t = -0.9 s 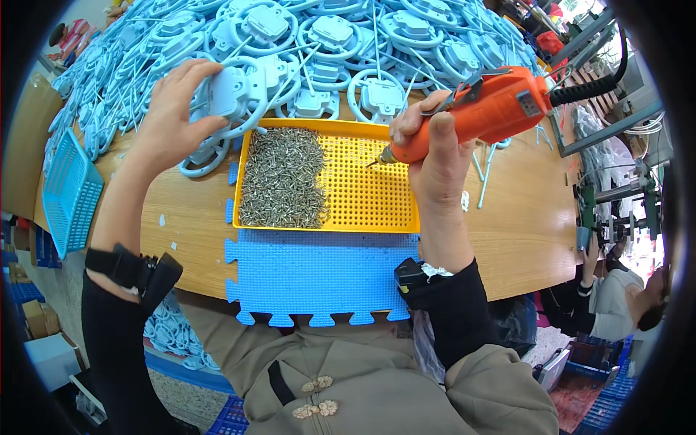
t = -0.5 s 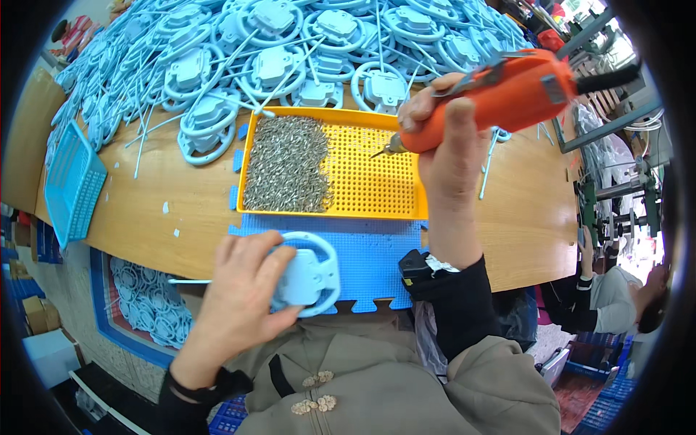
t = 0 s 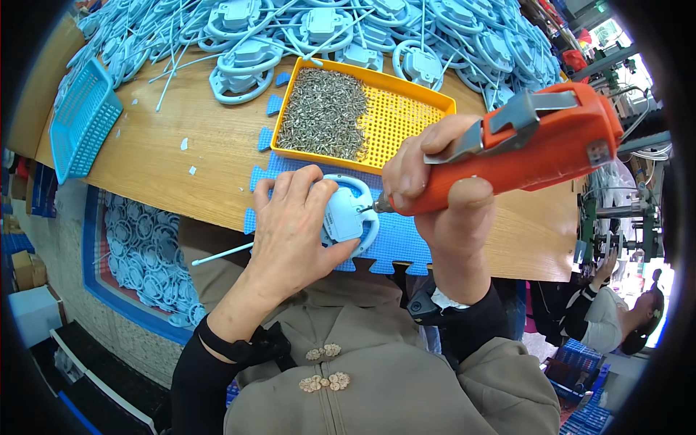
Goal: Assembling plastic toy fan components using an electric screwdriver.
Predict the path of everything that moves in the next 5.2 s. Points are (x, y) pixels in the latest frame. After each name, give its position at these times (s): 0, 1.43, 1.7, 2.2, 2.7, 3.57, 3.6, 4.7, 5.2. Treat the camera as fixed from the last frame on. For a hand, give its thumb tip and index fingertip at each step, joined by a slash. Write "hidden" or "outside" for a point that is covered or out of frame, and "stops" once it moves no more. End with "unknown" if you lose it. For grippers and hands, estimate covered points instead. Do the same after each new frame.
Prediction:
orange electric screwdriver: (506, 150) (525, 89) (520, 90) (521, 85) (491, 129) (479, 111) (503, 116) (513, 80) (498, 67)
light blue plastic wheel part with stick: (343, 215) hidden hidden (133, 177) (133, 177) (133, 177) (133, 177) hidden hidden
light blue plastic wheel part with stick: outside outside outside (302, 216) (311, 208) (278, 207) (260, 196) hidden hidden
light blue plastic wheel part with stick: hidden hidden hidden hidden hidden hidden hidden (238, 17) (212, 95)
light blue plastic wheel part with stick: (237, 15) (237, 15) (237, 15) (237, 15) (237, 15) (237, 15) (237, 15) (240, 49) (202, 134)
left hand: (346, 241)/(334, 187) (286, 9)/(278, 2) outside (245, 245)/(242, 229) (326, 233)/(302, 183) (290, 219)/(262, 170) (274, 213)/(245, 164) (235, 35)/(245, 0) (200, 135)/(201, 105)
right hand: (483, 193)/(418, 136) (497, 84)/(480, 73) (495, 87)/(479, 76) (496, 74)/(481, 67) (413, 199)/(396, 119) (487, 168)/(404, 109) (529, 166)/(430, 102) (464, 72)/(470, 63) (470, 60)/(456, 58)

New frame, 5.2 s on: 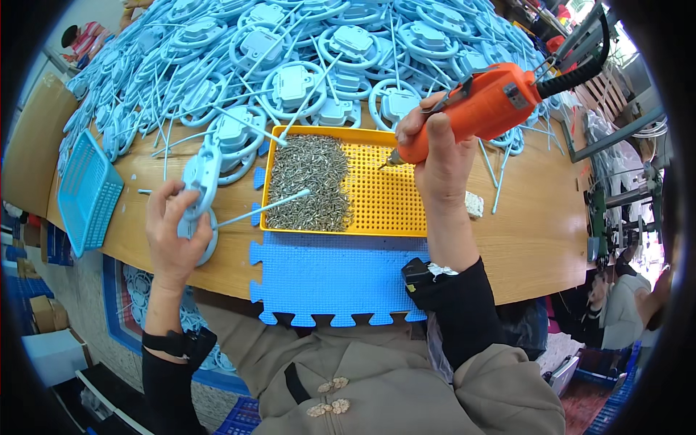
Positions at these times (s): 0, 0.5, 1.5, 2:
orange electric screwdriver: (473, 111) (464, 213) (423, 208) (485, 120)
light blue plastic wheel part with stick: (201, 179) (308, 265) (304, 274) hidden
light blue plastic wheel part with stick: (197, 235) (168, 281) (168, 281) (192, 249)
left hand: (199, 217)/(193, 193) (326, 307)/(329, 299) (314, 299)/(297, 262) (198, 259)/(162, 230)
right hand: (439, 114)/(429, 105) (489, 280)/(390, 176) (394, 284)/(346, 203) (445, 119)/(436, 105)

